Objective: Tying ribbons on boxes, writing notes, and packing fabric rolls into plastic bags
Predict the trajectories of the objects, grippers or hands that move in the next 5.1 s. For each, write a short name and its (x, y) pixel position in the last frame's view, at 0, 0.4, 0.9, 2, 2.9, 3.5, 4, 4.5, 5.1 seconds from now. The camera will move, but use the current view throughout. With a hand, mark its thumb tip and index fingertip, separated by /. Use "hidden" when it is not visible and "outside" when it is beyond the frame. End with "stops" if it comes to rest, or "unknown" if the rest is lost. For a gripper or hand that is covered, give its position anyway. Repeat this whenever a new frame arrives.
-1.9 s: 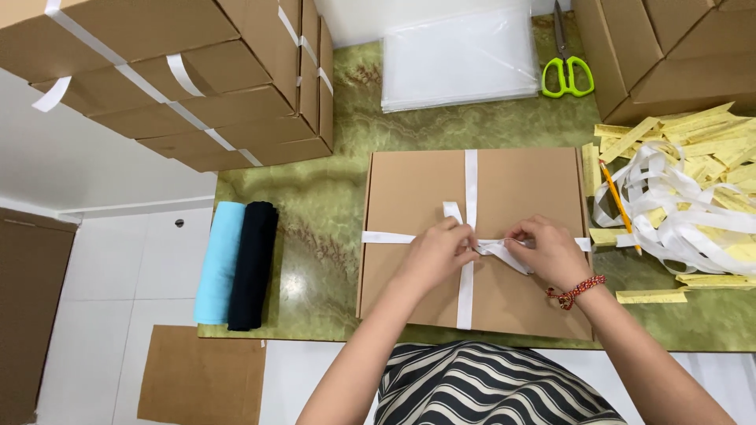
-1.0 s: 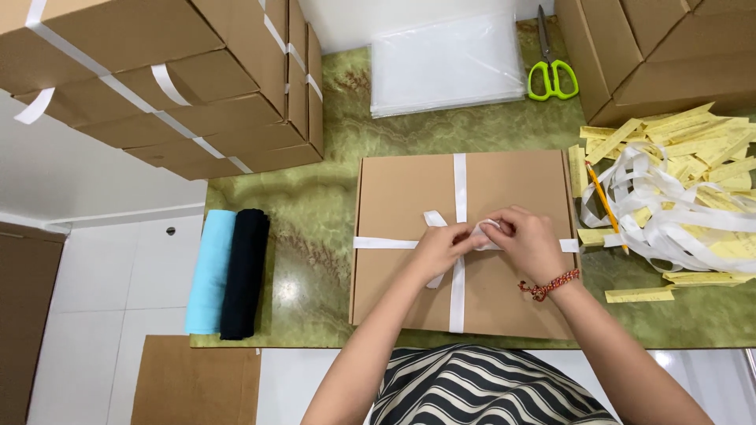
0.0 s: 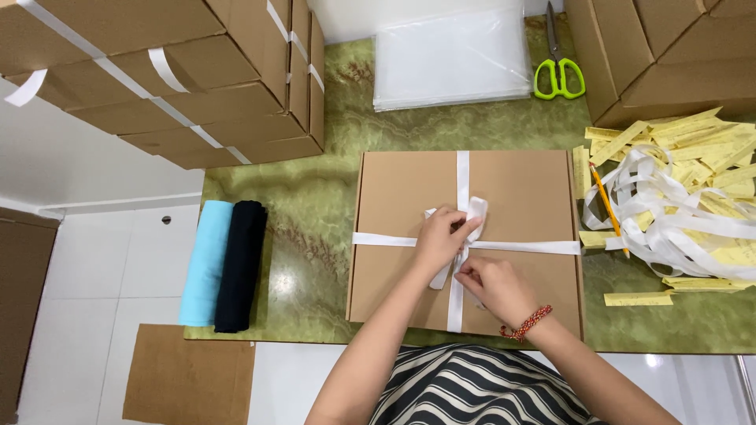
flat brown cardboard box: (467, 243) (467, 243) (467, 243) (470, 240) (450, 177) (456, 166) (457, 176) stops
white ribbon tied in a bow: (465, 243) (460, 242) (460, 243) (464, 244) (447, 176) (450, 170) (454, 178) stops
orange pencil: (610, 209) (610, 209) (610, 209) (610, 209) (610, 209) (610, 209) (612, 205) (600, 202) (655, 186)
left hand: (476, 219)/(468, 225) (448, 213)/(429, 202) (448, 252)/(450, 249) (457, 257)/(441, 269) (437, 189)/(430, 204) (442, 189)/(443, 201) (600, 237)/(598, 234) (595, 255)/(593, 230) (594, 261)/(593, 232)
right hand: (462, 280)/(463, 278) (468, 248)/(467, 241) (469, 249)/(468, 243) (579, 261)/(579, 232) (548, 165)/(544, 138) (551, 156)/(551, 144) (635, 237)/(632, 228) (609, 215)/(616, 213) (653, 208)/(654, 215)

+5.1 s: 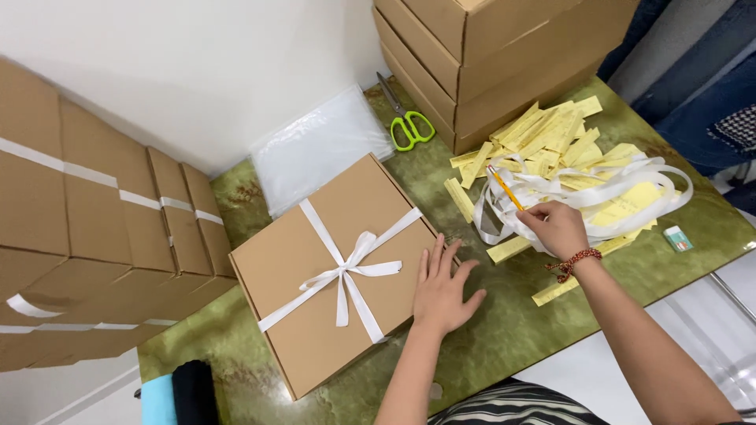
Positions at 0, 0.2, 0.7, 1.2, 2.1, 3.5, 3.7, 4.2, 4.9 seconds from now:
orange pencil: (512, 196) (506, 203) (492, 221) stops
tangle of loose white ribbons: (573, 203) (573, 203) (566, 204) (563, 205) (555, 184) (552, 191) (552, 191) (549, 192) (545, 188)
left hand: (485, 292)/(475, 264) (486, 295)/(477, 264) (491, 289)/(478, 265) (492, 274)/(473, 264) stops
right hand: (517, 216)/(523, 219) (508, 219)/(518, 219) (525, 218)/(527, 217) (633, 238)/(637, 241) (541, 173)/(534, 168) (633, 219)/(641, 226) (636, 219)/(642, 225) (606, 201)/(603, 192) (604, 223)/(617, 225)

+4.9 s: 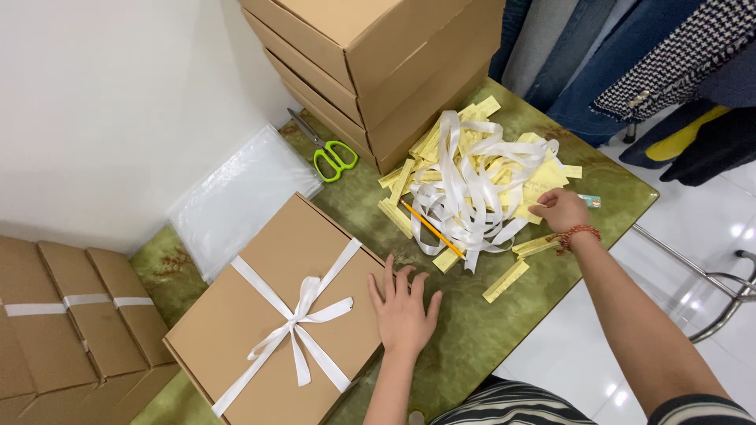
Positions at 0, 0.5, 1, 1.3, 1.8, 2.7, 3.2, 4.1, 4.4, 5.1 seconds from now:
orange pencil: (433, 230) (433, 230) (433, 230) (432, 233) (444, 213) (341, 204) (321, 205) (299, 228) stops
yellow paper note: (541, 195) (492, 214) (337, 330) (319, 332) (342, 314) (265, 252) (244, 258) stops
left hand: (438, 291)/(424, 278) (421, 280)/(406, 262) (341, 332)/(338, 323) (317, 333)/(323, 327) (341, 326)/(343, 310) (266, 259)/(256, 250) (249, 276)/(224, 257) (253, 279)/(217, 259) stops
right hand: (527, 207)/(538, 207) (514, 201)/(516, 195) (388, 255)/(391, 247) (436, 248)/(445, 250) (443, 234)/(450, 240) (287, 238)/(285, 231) (272, 240)/(275, 236) (259, 266)/(256, 266) stops

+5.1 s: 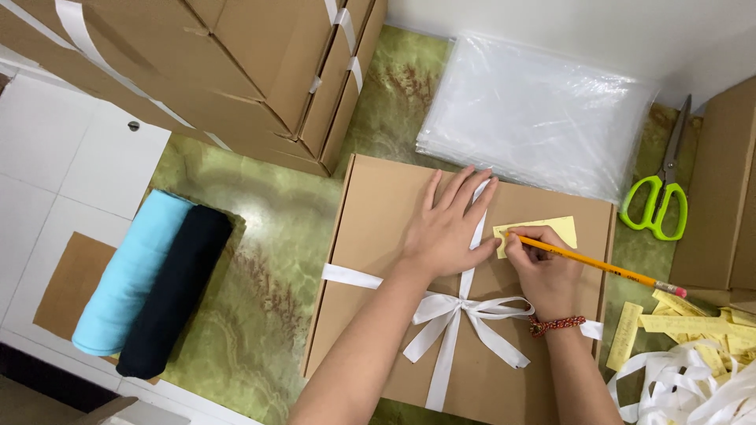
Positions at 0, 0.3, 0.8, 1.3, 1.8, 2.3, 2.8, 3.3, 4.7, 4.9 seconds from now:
orange pencil: (597, 263) (598, 263) (601, 263) (610, 262) (606, 264) (609, 262) (616, 263) (615, 265) (622, 264) (626, 266)
right hand: (514, 234)/(511, 230) (514, 235)/(512, 232) (517, 234)/(515, 229) (523, 233)/(523, 229) (522, 236)/(518, 231) (527, 235)/(524, 230) (529, 237)/(527, 233) (531, 235)/(530, 230) (541, 232)/(540, 228) (541, 234)/(540, 229)

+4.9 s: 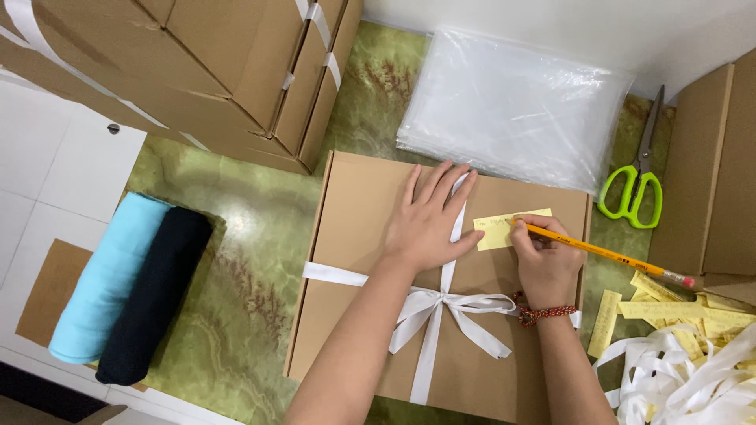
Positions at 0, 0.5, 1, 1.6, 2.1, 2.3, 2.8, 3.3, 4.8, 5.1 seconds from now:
orange pencil: (601, 251) (608, 249) (610, 248) (614, 249) (618, 249) (614, 251) (618, 249) (621, 252) (578, 242) (581, 244)
right hand: (521, 223)/(520, 219) (524, 218)/(525, 213) (527, 221)/(526, 218) (532, 219)/(533, 217) (537, 221)/(537, 217) (533, 218)/(534, 215) (540, 217)/(541, 212) (542, 215)/(543, 212) (494, 228)/(490, 226) (498, 227)/(495, 226)

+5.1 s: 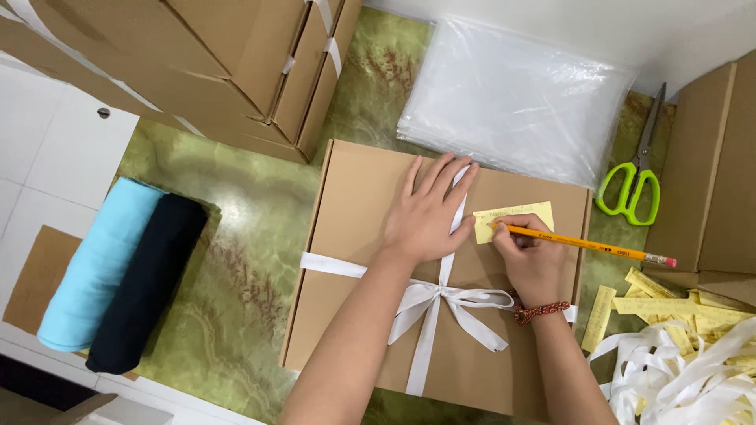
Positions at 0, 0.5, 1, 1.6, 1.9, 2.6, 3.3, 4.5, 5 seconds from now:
orange pencil: (582, 243) (588, 251) (589, 246) (591, 248) (594, 246) (598, 252) (602, 252) (616, 249) (621, 245)
right hand: (499, 224)/(496, 223) (509, 221)/(511, 209) (503, 227)/(500, 222) (509, 225)/(507, 221) (510, 226)/(509, 221) (516, 225)/(513, 221) (520, 225)/(519, 220) (530, 218)/(531, 215) (532, 221)/(532, 216)

